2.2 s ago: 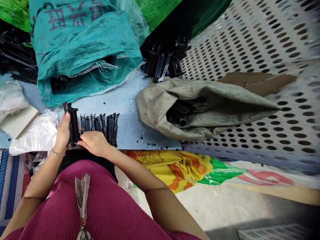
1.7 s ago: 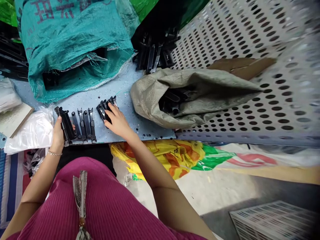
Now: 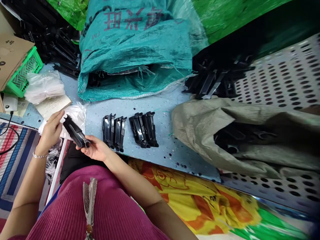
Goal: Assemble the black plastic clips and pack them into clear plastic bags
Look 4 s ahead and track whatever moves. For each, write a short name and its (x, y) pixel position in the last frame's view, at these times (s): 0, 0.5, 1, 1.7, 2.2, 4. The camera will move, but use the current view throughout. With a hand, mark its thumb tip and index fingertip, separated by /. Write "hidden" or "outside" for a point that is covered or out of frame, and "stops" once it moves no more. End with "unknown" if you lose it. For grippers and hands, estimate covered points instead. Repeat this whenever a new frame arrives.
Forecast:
black plastic clip set: (76, 132) (53, 149) hidden hidden hidden hidden
black plastic clip set: (109, 130) (109, 130) (102, 115) (84, 114) (83, 130) hidden
black plastic clip set: (119, 133) (119, 133) (119, 133) (119, 133) (119, 133) (109, 121)
clear plastic bag: (69, 120) (53, 148) (51, 148) hidden hidden hidden
clear plastic bag: hidden hidden (65, 123) (68, 124) (74, 124) hidden
left hand: (63, 124)/(67, 111) (59, 168)/(68, 159) (71, 148)/(69, 153) (66, 123)/(71, 122) (72, 143)/(80, 133) unknown
right hand: (84, 134)/(80, 140) (95, 139)/(84, 136) (107, 120)/(103, 115) (83, 122)/(83, 124) (86, 133)/(82, 138) (114, 126)/(109, 123)

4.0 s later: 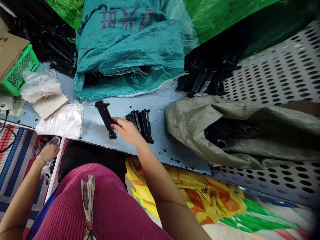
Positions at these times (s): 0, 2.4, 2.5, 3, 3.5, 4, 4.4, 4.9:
black plastic clip set: (134, 121) (111, 124) (111, 126) (103, 118) (84, 112) (79, 128) (78, 126) (80, 130)
clear plastic bag: (62, 121) (52, 149) hidden hidden hidden hidden hidden hidden
clear plastic bag: hidden (62, 121) (62, 121) (66, 121) (66, 122) (66, 123) (73, 120) (75, 120)
right hand: (110, 124)/(106, 121) (109, 139)/(105, 139) (111, 135)/(111, 130) (103, 127)/(100, 128) (82, 121)/(81, 121) (82, 135)/(82, 137) (81, 132)/(79, 134) (82, 135)/(82, 135)

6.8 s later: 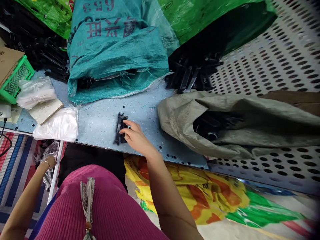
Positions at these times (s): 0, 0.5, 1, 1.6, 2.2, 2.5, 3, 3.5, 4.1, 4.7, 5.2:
teal woven sack: (116, 52) (116, 52) (116, 52) (116, 52) (116, 52) (116, 52) (116, 52) (116, 52) (107, 20) (117, 25) (108, 28)
black plastic clip set: (122, 129) (128, 135) (72, 115) (78, 123) (78, 130) (77, 130) (38, 169) hidden hidden hidden hidden
clear plastic bag: (58, 124) (62, 125) (59, 128) (61, 127) (65, 124) (71, 124) (38, 167) (46, 169) hidden hidden hidden
left hand: (65, 152)/(63, 153) (69, 127)/(65, 129) (63, 127)/(59, 121) (58, 132)/(66, 127) (58, 141)/(65, 131) (69, 143)/(76, 129) (53, 169)/(54, 171) (65, 167)/(60, 172) (86, 50)/(78, 37) outside/(102, 9) (86, 43)/(85, 46)
right hand: (125, 134)/(118, 134) (130, 137)/(130, 136) (71, 123)/(71, 123) (79, 129)/(80, 129) (81, 137)/(81, 137) (80, 135)/(79, 137) (76, 147)/(73, 143) (106, 108)/(102, 106) (128, 42)/(130, 19) (144, 29)/(142, 35) (143, 48)/(144, 47)

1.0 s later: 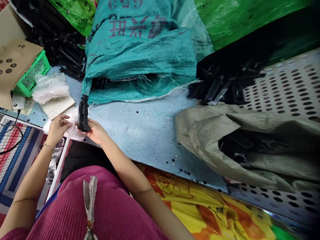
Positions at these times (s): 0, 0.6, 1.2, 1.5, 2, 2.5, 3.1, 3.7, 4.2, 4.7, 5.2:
teal woven sack: (139, 53) (139, 53) (139, 53) (139, 53) (139, 53) (139, 53) (135, 14) (144, 21) (133, 24) (131, 21) (135, 21)
black plastic clip set: (83, 113) (89, 122) (88, 130) (87, 129) (44, 161) hidden hidden hidden hidden hidden hidden
clear plastic bag: (68, 124) (69, 123) (74, 121) (80, 122) (44, 159) (51, 162) hidden hidden hidden hidden hidden
left hand: (73, 124)/(69, 117) (67, 128)/(75, 125) (66, 137)/(75, 128) (77, 141)/(87, 129) (58, 164)/(59, 166) (69, 163)/(64, 167) (106, 46)/(99, 32) outside/(131, 1) (106, 39)/(105, 41) (100, 36)/(98, 41) (94, 57)/(90, 60)
right hand: (82, 121)/(81, 121) (90, 129)/(90, 129) (90, 137)/(90, 137) (89, 135)/(88, 137) (84, 147)/(81, 142) (119, 110)/(114, 107) (154, 41)/(161, 14) (174, 27)/(171, 34) (169, 49)/(170, 47) (155, 69)/(162, 58) (98, 87)/(97, 77)

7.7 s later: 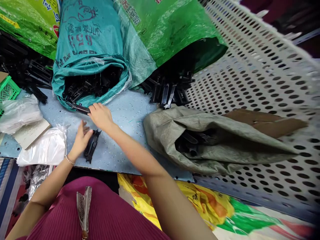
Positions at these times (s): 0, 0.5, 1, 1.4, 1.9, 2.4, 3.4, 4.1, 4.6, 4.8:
black plastic clip set: (80, 108) (86, 131) (83, 136) (105, 150) stops
black plastic clip set: hidden hidden hidden (83, 89) (86, 124) (78, 137) (95, 150) stops
black plastic clip set: hidden hidden hidden hidden hidden hidden (84, 123) (83, 142) (85, 143) (86, 143)
black plastic clip set: hidden hidden hidden hidden hidden hidden hidden (69, 100) (84, 132) (80, 132)
left hand: (93, 129)/(88, 120) (88, 125)/(88, 121) (84, 128)/(80, 128) (79, 116)/(81, 114) (91, 124)/(88, 124) (79, 129)/(75, 123) (89, 126)/(85, 115) (82, 138)/(79, 138) (85, 123)/(91, 122) (79, 122)/(84, 123)
right hand: (88, 113)/(89, 111) (94, 121)/(94, 130) (88, 102)/(87, 103) (85, 104)/(81, 98) (95, 109)/(92, 119) (82, 107)/(79, 109) (93, 112)/(92, 126) (74, 95)/(69, 94) (86, 118)/(92, 119) (88, 117)/(90, 126)

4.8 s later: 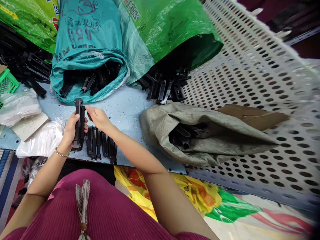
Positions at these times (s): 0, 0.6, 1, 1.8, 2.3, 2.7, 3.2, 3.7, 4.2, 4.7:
black plastic clip set: (113, 148) (114, 137) stops
black plastic clip set: (84, 136) (87, 137) (87, 137) (87, 137) (87, 137) (87, 137) (87, 137) (85, 137) (81, 139) (55, 135)
black plastic clip set: (79, 124) (75, 134) (77, 140) (57, 129) (66, 138) (59, 147) (57, 146) hidden hidden hidden
clear plastic bag: hidden (44, 140) (44, 140) (42, 144) (45, 143) (48, 145) (51, 147) (28, 191) hidden hidden
left hand: (78, 114)/(83, 116) (76, 125)/(74, 122) (74, 140)/(72, 128) (47, 142)/(49, 140) (40, 136)/(46, 127) (49, 162)/(57, 148) (55, 166)/(58, 159) (40, 186)/(39, 189) (57, 151)/(59, 151) (45, 144)/(49, 143)
right hand: (86, 109)/(88, 119) (107, 143)/(109, 132) (83, 159)/(83, 145) (63, 140)/(58, 139) (71, 146)/(63, 151) (68, 148)/(60, 160) (64, 152)/(61, 158) (86, 144)/(86, 135) (88, 145)/(87, 134) (59, 144)/(60, 141)

